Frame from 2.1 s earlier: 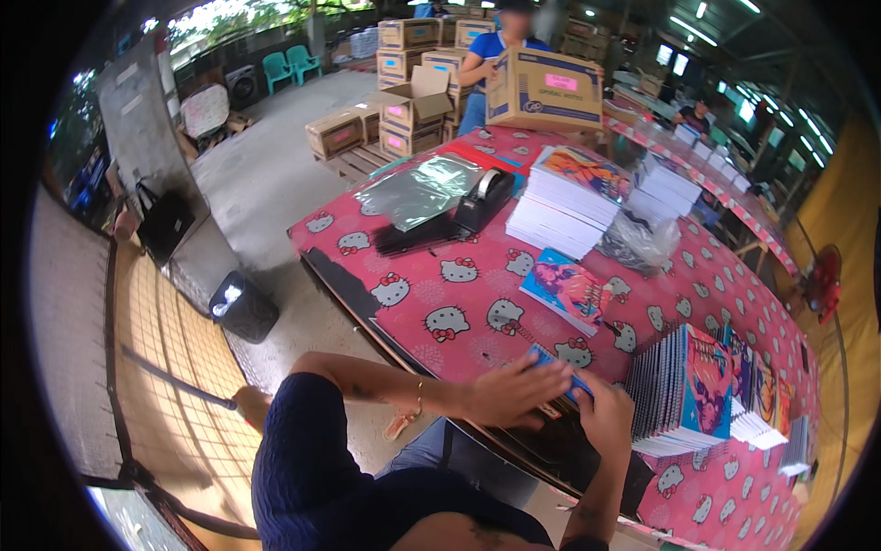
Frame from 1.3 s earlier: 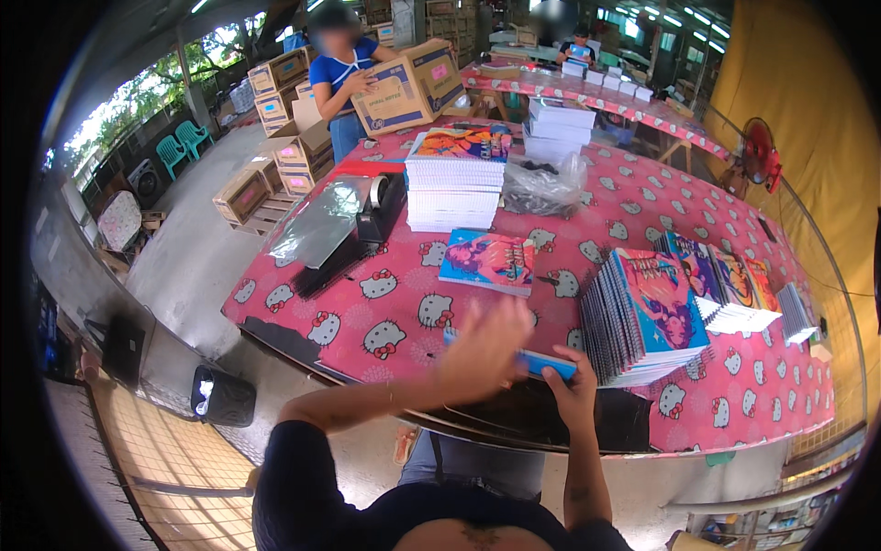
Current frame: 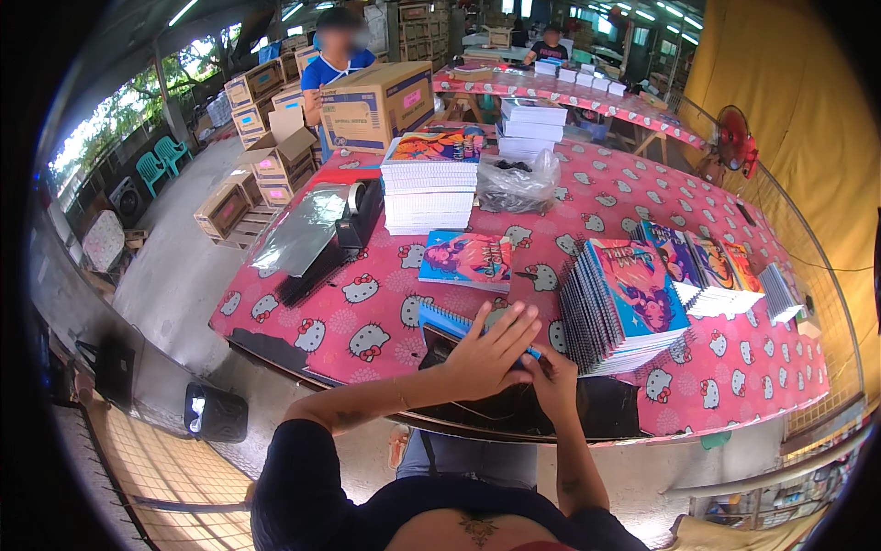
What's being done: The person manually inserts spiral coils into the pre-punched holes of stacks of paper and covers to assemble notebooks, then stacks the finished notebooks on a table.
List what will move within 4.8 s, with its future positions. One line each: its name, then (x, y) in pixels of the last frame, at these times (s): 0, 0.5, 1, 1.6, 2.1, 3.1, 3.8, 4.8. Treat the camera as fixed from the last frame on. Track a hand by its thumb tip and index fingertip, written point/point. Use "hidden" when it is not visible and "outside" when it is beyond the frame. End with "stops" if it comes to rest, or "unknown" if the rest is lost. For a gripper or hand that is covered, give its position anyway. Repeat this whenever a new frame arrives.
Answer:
blue and pink notebook: (475, 335) (469, 334) (475, 337) (480, 336) (640, 283) stops
blue and pink notebook: (467, 259) (467, 259) (467, 259) (467, 259) (467, 259) (484, 218) (524, 326) (516, 363)
left hand: (526, 376)/(530, 324) (521, 363)/(522, 344) (520, 354)/(522, 335) (497, 342)/(508, 326) (602, 307)/(626, 304) (474, 251)/(479, 242) (526, 310)/(531, 295) (335, 278)/(306, 255)
right hand: (523, 362)/(525, 346) (529, 365)/(534, 351) (534, 362)/(535, 349) (548, 351)/(553, 339) (671, 327)/(682, 310) (542, 350)/(542, 331) (547, 367)/(558, 357) (544, 385)/(557, 363)

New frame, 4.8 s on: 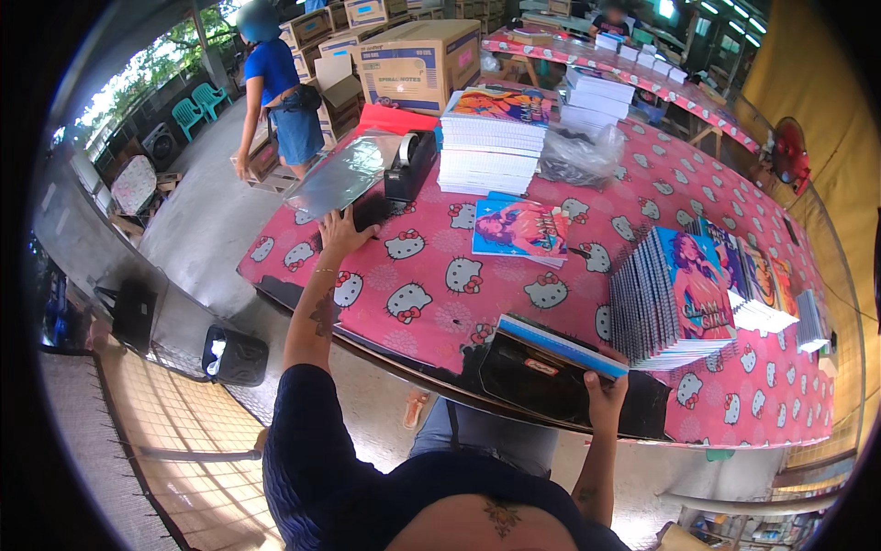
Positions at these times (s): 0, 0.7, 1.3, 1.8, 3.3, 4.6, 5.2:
blue and pink notebook: (562, 346) (564, 346) (560, 339) (558, 336) (563, 329) (548, 322) (545, 323)
bunch of black spiral coils: (361, 218) (401, 243) (412, 251) (421, 241) stops
black spiral coil: hidden hidden hidden (415, 269) (440, 287) (477, 286) (492, 295)
left hand: (379, 229)/(350, 202) (410, 261)/(398, 240) (411, 247)/(392, 232) (441, 281)/(437, 262) (485, 309)/(494, 294) (518, 331)/(519, 274) (529, 342)/(538, 291)
right hand: (586, 373)/(602, 352) (588, 372)/(603, 353) (583, 367)/(597, 350) (581, 365)/(599, 345) (513, 311)/(515, 304) (556, 328)/(553, 313) (549, 328)/(551, 304)

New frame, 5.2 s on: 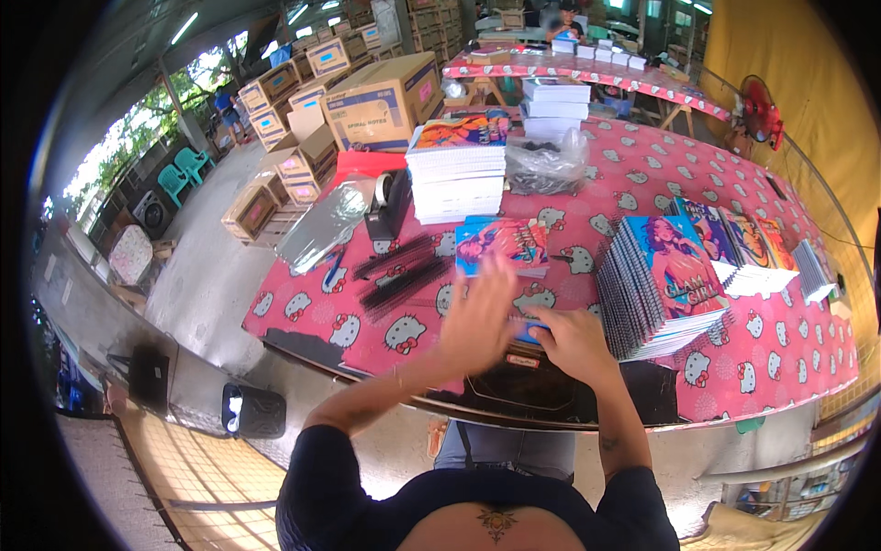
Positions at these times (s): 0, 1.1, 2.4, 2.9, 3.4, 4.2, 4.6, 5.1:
blue and pink notebook: (529, 331) (518, 336) (511, 328) (595, 249) hidden hidden hidden hidden
blue and pink notebook: (504, 244) (504, 244) (504, 244) (504, 244) (504, 244) (523, 232) (509, 217) (505, 231)
black spiral coil: (475, 314) (504, 327) (509, 319) hidden hidden hidden hidden hidden
left hand: (520, 352)/(517, 302) (540, 385)/(548, 330) (557, 346)/(556, 335) (561, 237)/(567, 209) (687, 219)/(688, 188) (493, 225)/(499, 217) (481, 251)/(494, 239) (483, 240)/(495, 224)
right hand: (535, 335)/(531, 312) (560, 351)/(564, 335) (573, 346)/(573, 341) (670, 337)/(697, 306) (724, 290)/(752, 270) (578, 323)/(594, 289) (574, 337)/(581, 311) (568, 343)/(581, 313)

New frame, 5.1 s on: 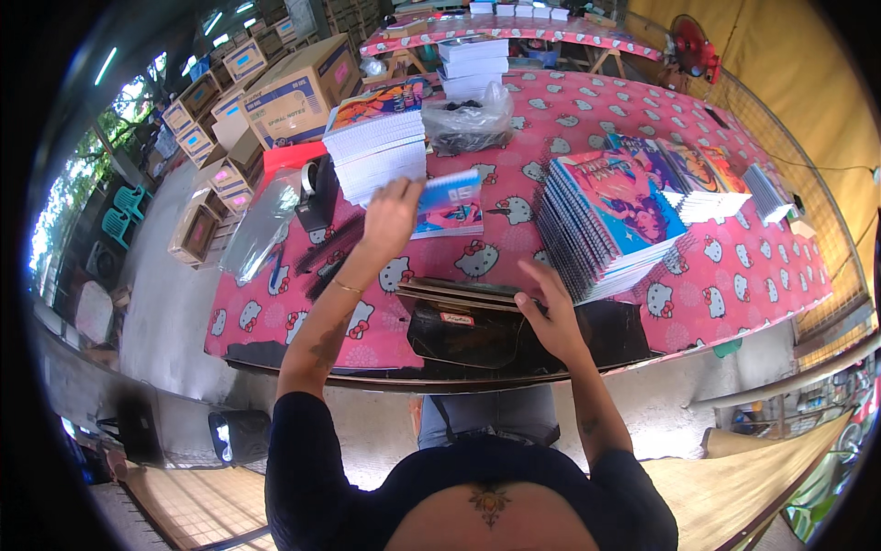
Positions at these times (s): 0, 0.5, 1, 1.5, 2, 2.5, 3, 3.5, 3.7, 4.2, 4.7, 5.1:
blue and pink notebook: (434, 193) (506, 270) (457, 292) (479, 297) (479, 298) (477, 298) (476, 298) (484, 297) (490, 298) (481, 299) (486, 295) (489, 295)
black spiral coil: hidden hidden hidden hidden (362, 291) (361, 292) (362, 290) (370, 287) (374, 287) (387, 285) (393, 285) (412, 282)
left hand: (413, 206)/(423, 187) (481, 262)/(508, 235) (417, 304)/(420, 273) (368, 252)/(364, 237) (408, 307)/(407, 291) (410, 305)/(409, 290) (422, 300)/(419, 285) (454, 319)/(417, 274) (457, 327)/(425, 281) (470, 338)/(451, 286) (480, 345)/(471, 293) (485, 306)/(469, 249)
right hand: (518, 295)/(526, 262) (528, 306)/(533, 287) (492, 313)/(514, 276) (510, 308)/(526, 274) (432, 296)/(435, 289) (432, 296)/(434, 289) (454, 297)/(451, 287) (454, 298)/(454, 290) (458, 301)/(454, 290) (491, 302)/(482, 286) (488, 302)/(480, 278) (515, 307)/(526, 269)

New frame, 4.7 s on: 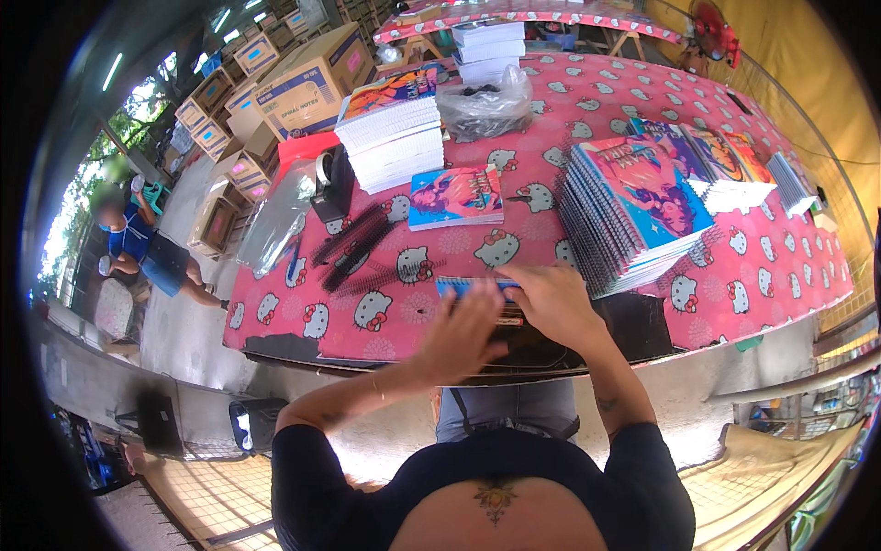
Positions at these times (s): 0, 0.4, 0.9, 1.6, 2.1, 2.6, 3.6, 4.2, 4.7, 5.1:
blue and pink notebook: (505, 288) (507, 288) (493, 285) (479, 281) (478, 283) (478, 283) hidden hidden hidden hidden
blue and pink notebook: (456, 196) (456, 196) (456, 196) (456, 196) (456, 196) (456, 196) (456, 196) (451, 189) (523, 252) (485, 281)
black spiral coil: (410, 275) (430, 272) (431, 272) (440, 270) (444, 273) (446, 272) hidden hidden hidden hidden
left hand: (500, 337)/(491, 283) (506, 297)/(488, 238) (509, 316)/(501, 253) (535, 315)/(523, 253) (531, 301)/(528, 270) (534, 294)/(529, 281) (618, 217)/(642, 210) (443, 203)/(450, 188) (528, 262)/(536, 244) (447, 280)/(440, 251)
right hand: (509, 293)/(500, 268) (536, 299)/(549, 259) (522, 301)/(527, 277) (523, 303)/(519, 288) (523, 301)/(526, 293) (552, 284)/(549, 281) (702, 230)/(710, 212) (584, 284)/(594, 251) (538, 299)/(542, 281) (527, 300)/(541, 269)

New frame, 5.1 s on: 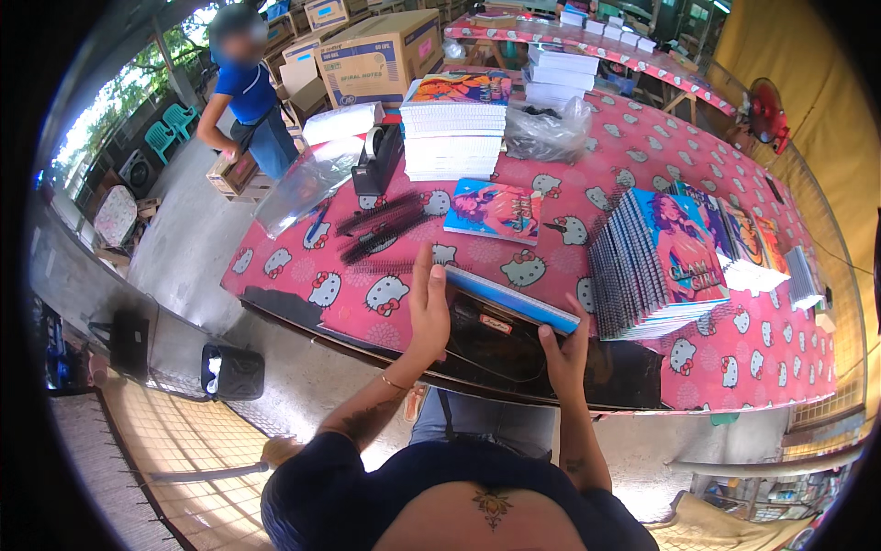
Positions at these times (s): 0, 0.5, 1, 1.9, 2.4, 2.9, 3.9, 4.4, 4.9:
blue and pink notebook: (509, 298) (538, 310) (535, 308) (534, 308) (533, 308) (531, 308) (535, 307) (552, 313) (534, 307)
black spiral coil: hidden (405, 244) (416, 287) (422, 290) (422, 288) (429, 283) (473, 289) (508, 296) (513, 293)
left hand: (475, 287)/(474, 257) (435, 230)/(434, 221) (455, 294)/(457, 285) (454, 291)/(451, 290) (457, 287)/(451, 287) (486, 309)/(475, 265) (508, 333)/(505, 276) (518, 350)/(521, 296) (512, 353)/(517, 301)
right hand: (543, 326)/(563, 300) (570, 329)/(585, 305) (484, 296)/(486, 288) (482, 296)/(485, 290) (481, 296)/(485, 290) (498, 299)/(498, 293) (532, 313)/(529, 295) (564, 334)/(588, 294) (545, 320)/(566, 295)

